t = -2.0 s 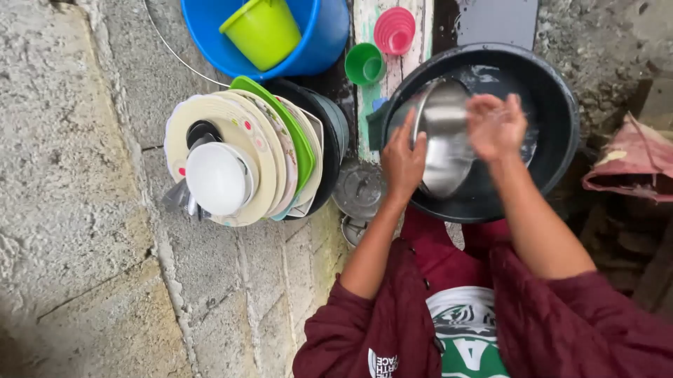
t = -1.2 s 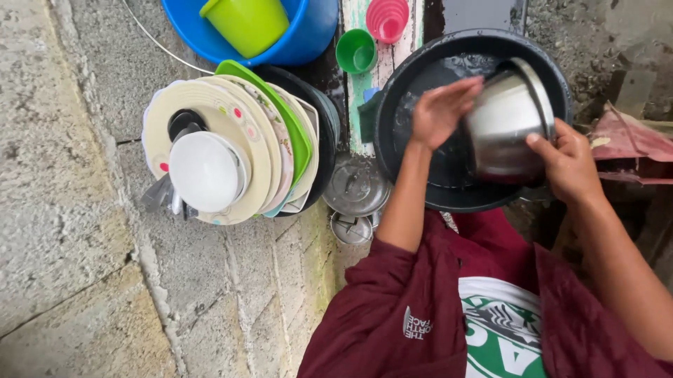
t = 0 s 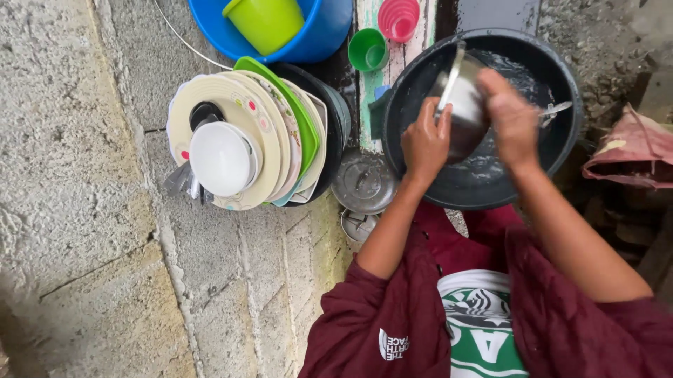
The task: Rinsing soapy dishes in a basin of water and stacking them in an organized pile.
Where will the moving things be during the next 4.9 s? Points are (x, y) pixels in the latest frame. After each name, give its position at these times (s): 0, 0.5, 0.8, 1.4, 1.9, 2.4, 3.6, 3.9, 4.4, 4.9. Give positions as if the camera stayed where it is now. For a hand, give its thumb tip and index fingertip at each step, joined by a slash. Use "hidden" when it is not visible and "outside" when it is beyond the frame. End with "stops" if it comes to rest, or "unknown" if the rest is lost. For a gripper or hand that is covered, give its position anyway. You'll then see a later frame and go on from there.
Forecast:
stainless steel bowl: (461, 103) (454, 87) (433, 109) (508, 122) (476, 111) (471, 93) (489, 11) outside (477, 14) (477, 14)
pink plastic cup: (399, 18) (399, 18) (399, 18) (399, 18) (399, 18) (399, 18) (399, 18) (399, 18) (450, 112) (456, 116)
left hand: (449, 110)/(443, 106) (397, 104)/(404, 116) (387, 126)/(392, 126) (490, 167)/(462, 167) (488, 174)/(480, 156) (518, 103)/(526, 111) (421, 68)/(426, 42) (396, 44)/(401, 35) (451, 110)/(445, 108) (473, 122)/(435, 82)
right hand: (493, 92)/(487, 73) (508, 100)/(497, 102) (524, 101)/(504, 97) (570, 64)/(536, 73) (520, 106)/(519, 77) (508, 117)/(527, 85) unknown

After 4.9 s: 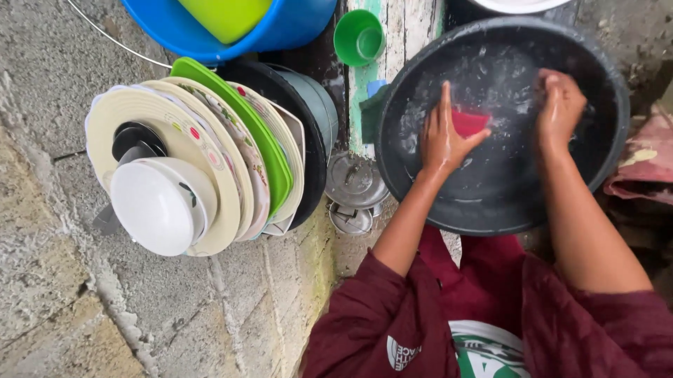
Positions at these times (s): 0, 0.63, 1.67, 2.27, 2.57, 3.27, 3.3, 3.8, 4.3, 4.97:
green plastic cup: (360, 38) (360, 38) (345, 35) (463, 123) (461, 112) (451, 112) (451, 107) (477, 100) (449, 107) (452, 108)
left hand: (488, 131)/(444, 81) (470, 143)/(456, 92) (374, 52)/(367, 63) (473, 130)/(461, 86) (476, 123)/(457, 78) (429, 87)/(431, 84) (441, 86)/(442, 83) (455, 105)/(434, 82) (435, 86)/(419, 84) (419, 99)/(415, 98)
right hand: (546, 76)/(530, 72) (474, 101)/(463, 102) unknown

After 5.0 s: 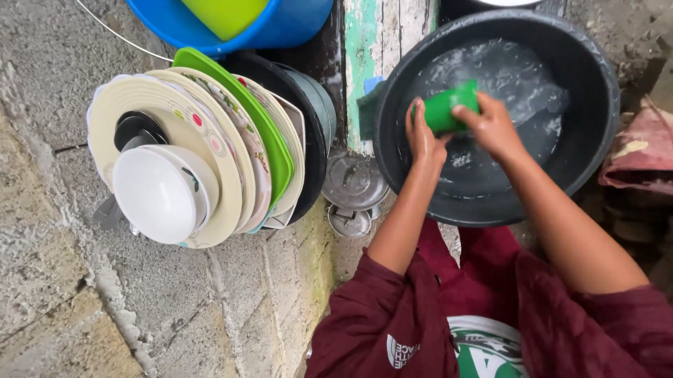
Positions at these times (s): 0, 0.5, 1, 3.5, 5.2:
green plastic cup: (450, 108) (484, 59) hidden hidden hidden
black plastic basin: (496, 118) (496, 118) (496, 118) (492, 112) (535, 172)
left hand: (418, 100)/(413, 100) (416, 127)/(407, 108) (369, 111)/(381, 81) (374, 107)/(379, 70) (441, 120)/(438, 90)
right hand: (464, 106)/(462, 99) (522, 49)/(526, 35) unknown

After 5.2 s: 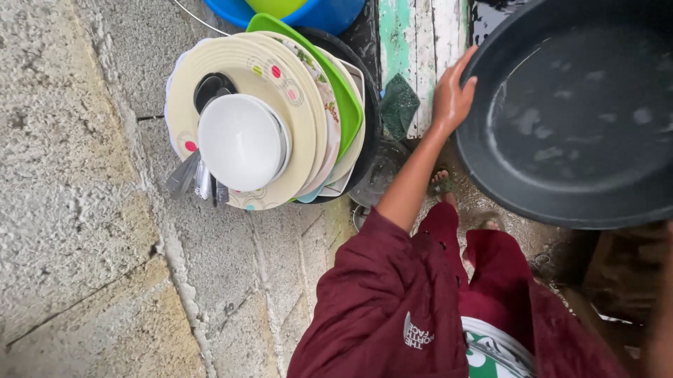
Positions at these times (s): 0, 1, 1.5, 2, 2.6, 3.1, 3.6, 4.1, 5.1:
black plastic basin: (578, 110) (507, 81) stops
lime green water dipper: (276, 5) (276, 5) (276, 5) outside outside outside (551, 65) (534, 38) hidden
left hand: (474, 74)/(471, 41) (478, 90)/(473, 47) (469, 114)/(469, 81) (470, 106)/(476, 79) (474, 107)/(476, 77) (509, 145)/(493, 88) (489, 122)/(483, 81) (510, 136)/(483, 78) (516, 128)/(492, 65)
right hand: (659, 152)/(663, 139) (502, 63)/(494, 48) unknown

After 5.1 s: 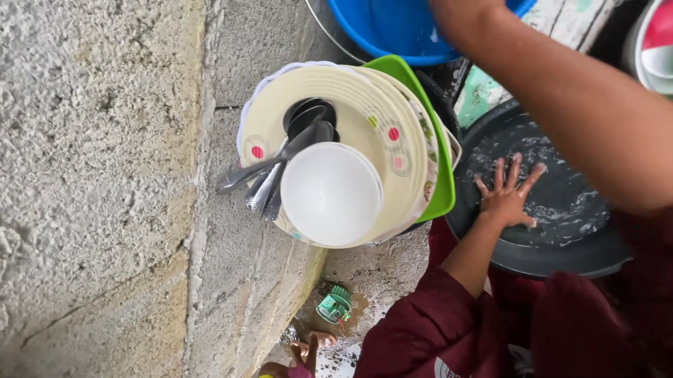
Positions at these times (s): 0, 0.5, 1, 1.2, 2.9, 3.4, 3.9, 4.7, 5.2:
lime green water dipper: hidden hidden hidden (580, 117) hidden hidden (502, 68) (580, 164) (581, 78)
left hand: (535, 224)/(542, 164) (533, 224)/(542, 164) (526, 224)/(530, 165) (523, 223)/(528, 166) (531, 223)/(539, 165) (531, 220)/(539, 162) (524, 224)/(532, 165) (519, 228)/(516, 173) (524, 228)/(530, 169)

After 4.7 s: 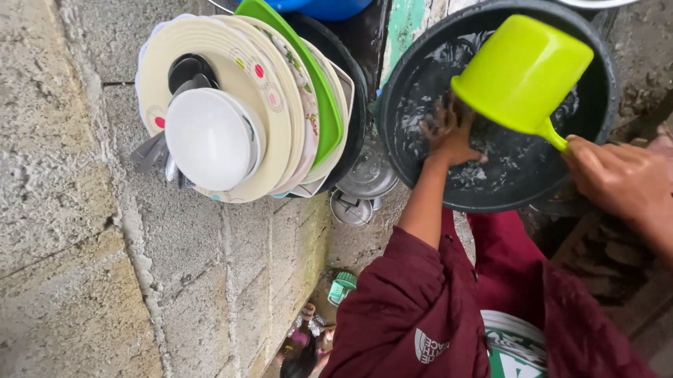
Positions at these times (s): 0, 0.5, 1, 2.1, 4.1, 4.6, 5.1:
green plastic cup: hidden hidden hidden hidden (569, 21) (463, 94) (430, 85)
lime green water dipper: (523, 73) outside outside (478, 35) outside stops
left hand: (486, 161)/(473, 105) (490, 160)/(483, 95) (494, 158)/(491, 93) (487, 150)/(478, 101) (461, 85)/(450, 63) (473, 112)/(475, 70) (459, 98)/(446, 71)
right hand: (571, 150)/(571, 148) (519, 27)/outside outside (566, 105)/(578, 103) (565, 43)/(585, 47) unknown

